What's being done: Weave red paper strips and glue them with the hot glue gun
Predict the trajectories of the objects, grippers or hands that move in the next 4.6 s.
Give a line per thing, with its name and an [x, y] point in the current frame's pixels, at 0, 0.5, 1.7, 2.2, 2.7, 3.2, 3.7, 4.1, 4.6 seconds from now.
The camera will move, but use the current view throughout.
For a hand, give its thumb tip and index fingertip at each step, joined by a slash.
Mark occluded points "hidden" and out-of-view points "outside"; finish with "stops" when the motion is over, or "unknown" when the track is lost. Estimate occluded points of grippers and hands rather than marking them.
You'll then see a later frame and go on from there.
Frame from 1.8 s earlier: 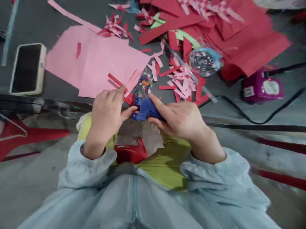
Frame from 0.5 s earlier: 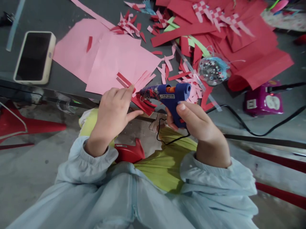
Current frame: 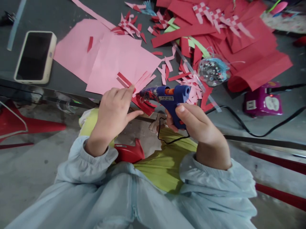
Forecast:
blue hot glue gun: [169, 99] hidden [151, 106] [151, 105] [150, 104] [150, 104] [150, 104] [149, 103] [175, 100]
left hand: [139, 112]/[135, 89] [138, 104]/[133, 88] [144, 109]/[132, 86] [144, 112]/[133, 87] [140, 109]/[132, 86] [141, 109]/[132, 87] [140, 108]/[132, 88] [142, 107]/[133, 87] [135, 105]/[133, 88]

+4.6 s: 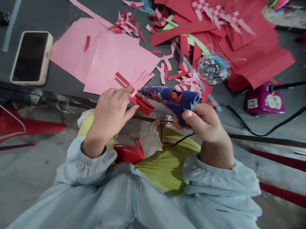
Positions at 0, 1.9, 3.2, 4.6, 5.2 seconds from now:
blue hot glue gun: [174, 100] hidden [207, 79] [218, 52] [218, 39]
left hand: [134, 106]/[132, 89] [134, 107]/[140, 76] [136, 106]/[134, 93] [126, 101]/[132, 93] [128, 100]/[132, 93]

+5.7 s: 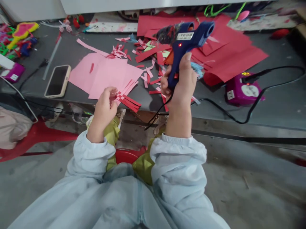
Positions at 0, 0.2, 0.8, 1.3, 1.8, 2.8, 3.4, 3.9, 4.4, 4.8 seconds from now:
blue hot glue gun: [183, 41] [179, 41] [179, 43] [177, 41] [173, 41] [157, 40] [154, 40] stops
woven red and pink paper strips: [123, 97] [123, 96] [125, 94] [129, 94] [127, 93] stops
left hand: [113, 103]/[117, 91] [118, 99]/[118, 92] [122, 101]/[123, 83] [124, 93]/[123, 78] [122, 84]/[128, 72] [120, 103]/[125, 97] [111, 104]/[119, 93] [113, 106]/[121, 97] [123, 104]/[128, 98] [121, 104]/[126, 96]
right hand: [202, 51]/[167, 73] [197, 48]/[165, 73] [193, 45]/[164, 74] [190, 44]/[161, 71] [189, 42]/[161, 74] [169, 38]/[151, 72] [167, 35]/[149, 70] [164, 38]/[149, 70] [162, 38]/[149, 71] [165, 37]/[150, 71]

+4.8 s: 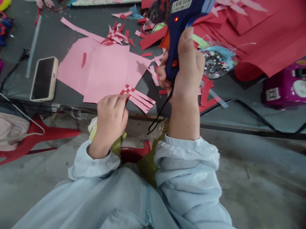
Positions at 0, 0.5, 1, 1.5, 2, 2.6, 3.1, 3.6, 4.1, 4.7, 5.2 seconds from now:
blue hot glue gun: [180, 15] [180, 15] [181, 15] [180, 15] [180, 14] [180, 14] [184, 12] [184, 12] [167, 26] [139, 58] [138, 60]
left hand: [123, 108]/[128, 96] [125, 108]/[130, 95] [125, 109]/[130, 99] [126, 109]/[130, 103] [124, 111]/[129, 107] [122, 111]/[129, 101] [123, 111]/[130, 101] [117, 110]/[127, 100] [122, 112]/[134, 108] [126, 112]/[138, 104] [130, 112]/[139, 102]
right hand: [205, 1]/[165, 66] [210, 4]/[163, 65] [200, 2]/[167, 65] [201, 3]/[165, 64] [199, 5]/[166, 65] [204, 1]/[166, 64] [201, 4]/[169, 66] [201, 3]/[170, 66] [186, 18]/[159, 71] [144, 55]/[143, 85] [142, 57]/[145, 86]

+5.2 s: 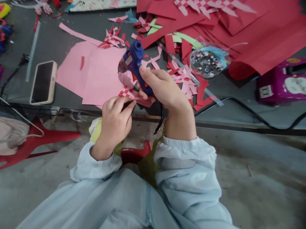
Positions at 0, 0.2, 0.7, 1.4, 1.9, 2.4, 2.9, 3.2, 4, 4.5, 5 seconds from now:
blue hot glue gun: [133, 62] [133, 62] [133, 62] [147, 55] [147, 56] [141, 65] [146, 88] hidden hidden [119, 69] [119, 69]
woven red and pink paper strips: [128, 94] [129, 94] [129, 94] [129, 95] [135, 97] [118, 91] [101, 86] [103, 86] [114, 85] [119, 85] [120, 86]
left hand: [128, 113]/[136, 103] [129, 114]/[137, 102] [129, 115]/[139, 106] [125, 98]/[125, 92] [129, 96]/[125, 81] [118, 88]/[113, 80] [96, 85]/[91, 83] [98, 83]/[93, 83] [104, 81]/[104, 84] [115, 86]/[115, 92] [127, 95]/[119, 92]
right hand: [137, 60]/[141, 87] [137, 62]/[140, 88] [136, 62]/[140, 87] [145, 67]/[158, 77] [148, 71]/[152, 78] [142, 77]/[148, 79] [136, 88]/[139, 87] [123, 93]/[128, 91] [119, 90]/[128, 95] [122, 86]/[132, 93] [122, 83]/[142, 85]

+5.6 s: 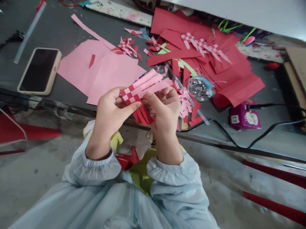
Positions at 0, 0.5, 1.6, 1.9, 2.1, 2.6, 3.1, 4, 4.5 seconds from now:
left hand: [143, 104]/[136, 95] [144, 106]/[137, 94] [145, 107]/[137, 95] [144, 95]/[137, 98] [137, 91]/[132, 99] [136, 92]/[133, 100] [136, 93]/[133, 99] [137, 93]/[131, 96] [151, 100]/[143, 102]
right hand: [146, 91]/[163, 95] [147, 91]/[163, 95] [143, 92]/[156, 91] [141, 93]/[154, 90] [141, 93]/[156, 92] [143, 93]/[156, 90] [142, 93]/[155, 89] [140, 95]/[152, 90] [144, 93]/[154, 89]

